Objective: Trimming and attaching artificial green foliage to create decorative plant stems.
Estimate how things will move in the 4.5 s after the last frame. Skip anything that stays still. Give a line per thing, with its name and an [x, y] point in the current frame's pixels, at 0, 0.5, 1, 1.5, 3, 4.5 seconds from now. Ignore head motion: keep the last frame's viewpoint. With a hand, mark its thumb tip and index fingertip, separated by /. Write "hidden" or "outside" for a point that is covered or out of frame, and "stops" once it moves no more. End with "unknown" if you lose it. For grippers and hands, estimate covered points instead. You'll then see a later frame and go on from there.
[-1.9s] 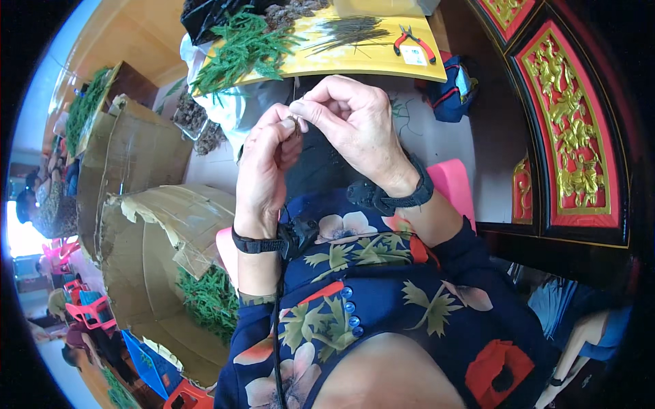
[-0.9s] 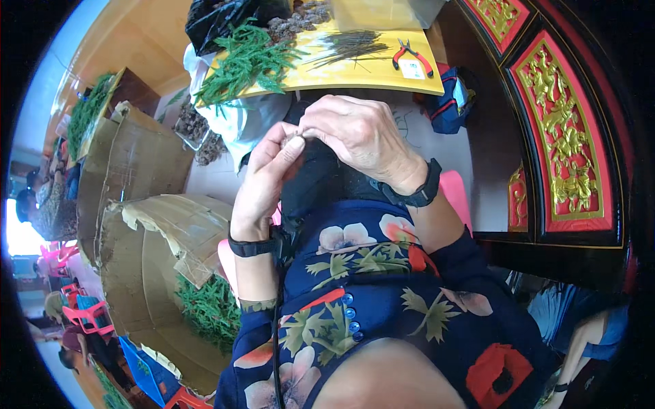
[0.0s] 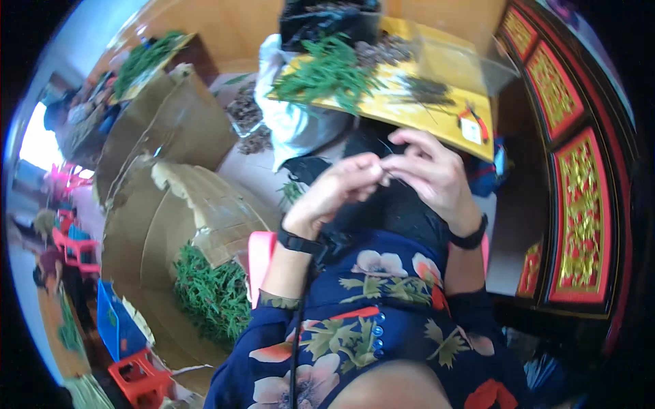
small brown pine cone with wire: hidden hidden hidden [401, 152] [403, 179] [385, 181]
left hand: [382, 166]/[386, 178] [393, 172]/[396, 188] [397, 169]/[397, 188] [401, 159]/[385, 159] outside/[297, 402] [314, 64]/[311, 61]
right hand: [399, 173]/[392, 161] [404, 175]/[399, 169] [407, 173]/[408, 168] [412, 141]/[411, 135] [409, 168]/[400, 174] [397, 173]/[396, 179]

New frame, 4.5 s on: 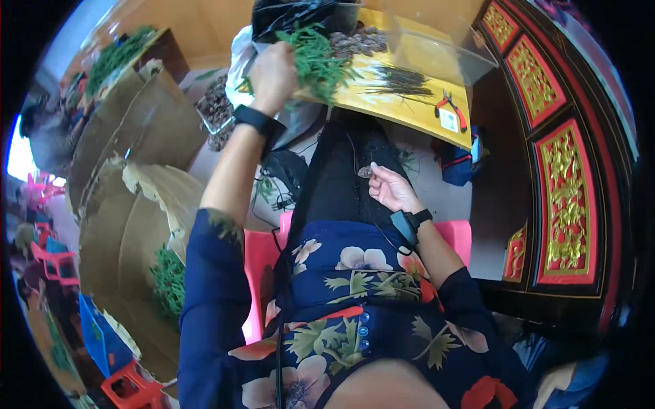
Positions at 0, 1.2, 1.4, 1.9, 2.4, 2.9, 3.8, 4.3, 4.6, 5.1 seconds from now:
small brown pine cone with wire: [364, 172] [380, 144] [383, 147] [365, 161] [371, 147] [392, 142] [371, 154] [380, 181] [378, 177] [375, 176]
green artificial fir sprig: hidden [327, 102] [336, 104] [345, 107] [363, 110] [334, 113] [356, 109] [375, 162] [371, 164] [368, 160]
left hand: [292, 53]/[290, 50] [317, 114]/[309, 123] [323, 119]/[311, 132] [326, 118]/[313, 132] [341, 124]/[326, 123] [317, 122]/[316, 106] [330, 129]/[339, 109] [357, 141]/[363, 125] [361, 147]/[364, 141] [355, 135]/[357, 134]
right hand: [376, 164]/[375, 170] [398, 130]/[393, 132] [401, 131]/[396, 133] [378, 144]/[376, 144] [389, 133]/[383, 132] [412, 127]/[399, 128] [391, 138]/[384, 139] [383, 170]/[392, 167] [384, 165]/[393, 163] [380, 161]/[390, 160]

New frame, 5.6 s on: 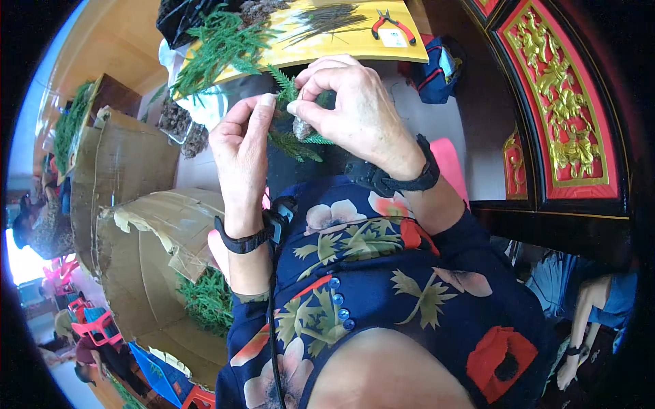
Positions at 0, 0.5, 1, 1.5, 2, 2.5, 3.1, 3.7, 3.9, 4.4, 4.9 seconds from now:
small brown pine cone with wire: [302, 127] [299, 126] [277, 105] [272, 113] [267, 121] [275, 119] [287, 111] [299, 104] [297, 105] [291, 98] [292, 96]
green artificial fir sprig: [291, 121] [289, 124] [262, 110] [252, 111] [274, 123] [287, 123] [271, 99] [264, 110] stops
left hand: [267, 98]/[274, 99] [270, 105]/[280, 102] [237, 102]/[246, 92] [224, 107]/[230, 94] [241, 100]/[248, 90] [255, 98]/[263, 92] [253, 95]/[256, 87] [242, 101]/[234, 89] [237, 102]/[231, 95] [250, 102]/[244, 97] [247, 101]/[240, 96]
right hand: [302, 107]/[313, 102] [299, 105]/[311, 102] [283, 117]/[280, 94] [276, 122]/[265, 107] [279, 101]/[285, 80] [286, 94]/[273, 94] [275, 113]/[285, 100] [298, 109]/[318, 102] [295, 115]/[312, 102] [286, 104]/[298, 87] [288, 102]/[302, 87]

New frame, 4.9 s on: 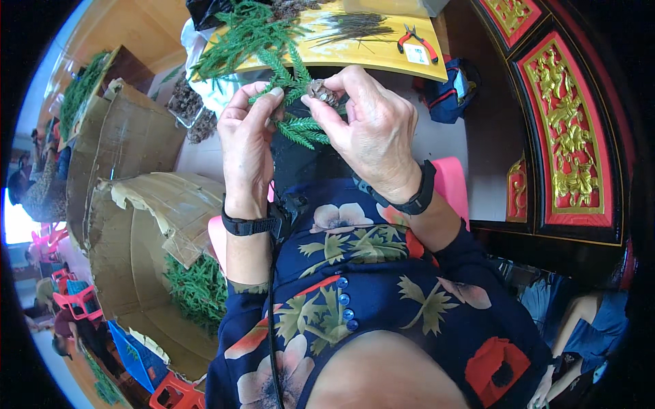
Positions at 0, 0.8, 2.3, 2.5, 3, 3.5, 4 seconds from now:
small brown pine cone with wire: [322, 94] [320, 97] [311, 106] [315, 109] [320, 111] [324, 119] [313, 128]
green artificial fir sprig: [291, 104] [291, 109] [304, 123] [310, 125] [318, 128] [323, 139] [320, 149]
left hand: [275, 92]/[268, 86] [274, 91]/[270, 84] [291, 94]/[288, 89] [300, 95]/[297, 90] [309, 97]/[302, 92] [313, 103]/[312, 97] [305, 103]/[311, 97]
right hand: [317, 100]/[334, 87] [313, 103]/[331, 91] [314, 89]/[321, 78] [316, 90]/[319, 84] [325, 92]/[324, 88] [322, 88]/[312, 87] [320, 94]/[310, 84]

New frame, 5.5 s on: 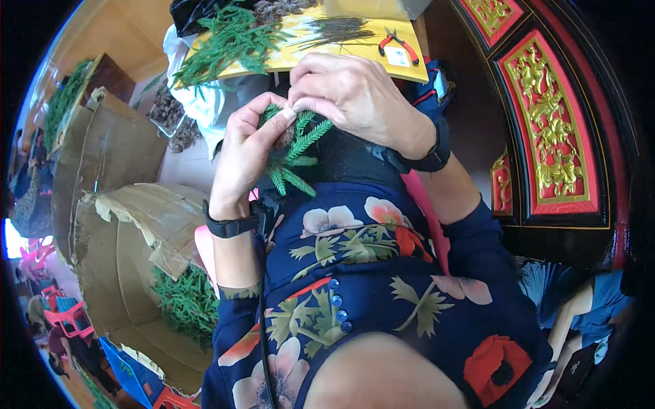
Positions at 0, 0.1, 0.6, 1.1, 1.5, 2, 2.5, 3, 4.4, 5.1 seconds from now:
small brown pine cone with wire: [286, 136] [285, 135] [280, 129] [275, 124] [267, 128] [268, 138] [263, 135] [259, 143] [258, 120] [253, 140]
green artificial fir sprig: [292, 152] [298, 144] [297, 127] [285, 139] [280, 145] [280, 156] [275, 153] [271, 161] [270, 139] [266, 163]
red-handled pliers: [395, 43] [395, 43] [396, 37] [396, 39] [342, 46] [305, 90] [298, 85] stops
left hand: [293, 115]/[294, 118] [298, 114]/[292, 114] [288, 99]/[286, 97] [274, 99]/[276, 95] [265, 100]/[269, 97] [267, 106]/[271, 101] [261, 105]/[266, 100] [260, 116]/[264, 111] [254, 91]/[257, 90] [260, 109]/[271, 103]
right hand: [304, 105]/[300, 95] [306, 103]/[307, 93] [377, 44]/[408, 42] [387, 47]/[405, 45] [348, 66]/[329, 52] [333, 102]/[303, 84] [335, 91]/[299, 73] [333, 91]/[295, 74] [325, 90]/[312, 73] [322, 81]/[294, 66]

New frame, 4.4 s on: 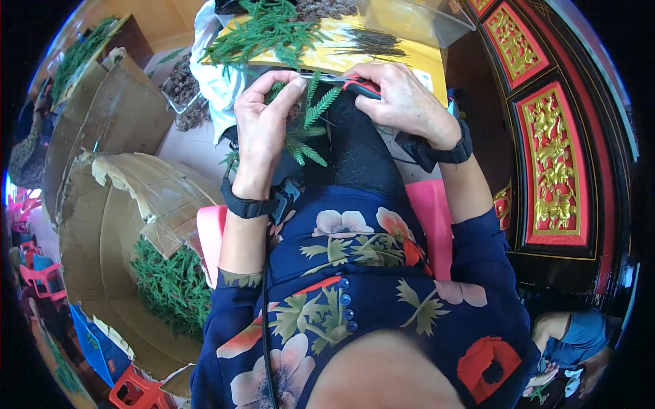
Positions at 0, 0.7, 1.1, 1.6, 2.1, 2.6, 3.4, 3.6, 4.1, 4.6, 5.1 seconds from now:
small brown pine cone with wire: [294, 110] [290, 127] [289, 124] [289, 121] [288, 118] [292, 117] [290, 111] [289, 110] [288, 106] [275, 100] [265, 94]
green artificial fir sprig: [302, 131] [298, 153] [308, 129] [299, 130] [293, 142] [301, 135] [298, 127] [299, 128] [299, 123] [288, 117] [281, 107]
red-handled pliers: [349, 84] [355, 81] [347, 81] [345, 86] [346, 82] [347, 84] [333, 95] [333, 95] [333, 88] [327, 77] [316, 62]
left hand: [298, 81]/[300, 81] [304, 99]/[315, 96] [305, 85]/[304, 86] [290, 82]/[292, 82] [299, 92]/[307, 86] [306, 92]/[309, 86] [291, 81]/[290, 76] [291, 82]/[290, 77] [293, 82]/[294, 73] [278, 78]/[280, 69] [267, 71]/[271, 64]
right hand: [364, 97]/[353, 78] [363, 88]/[342, 67] [361, 92]/[357, 81] [358, 101]/[354, 87] [356, 94]/[342, 75] [354, 94]/[348, 81] [337, 110]/[341, 103] [337, 109]/[340, 102] [341, 100]/[342, 92] [339, 89]/[341, 80] [333, 70]/[337, 60]

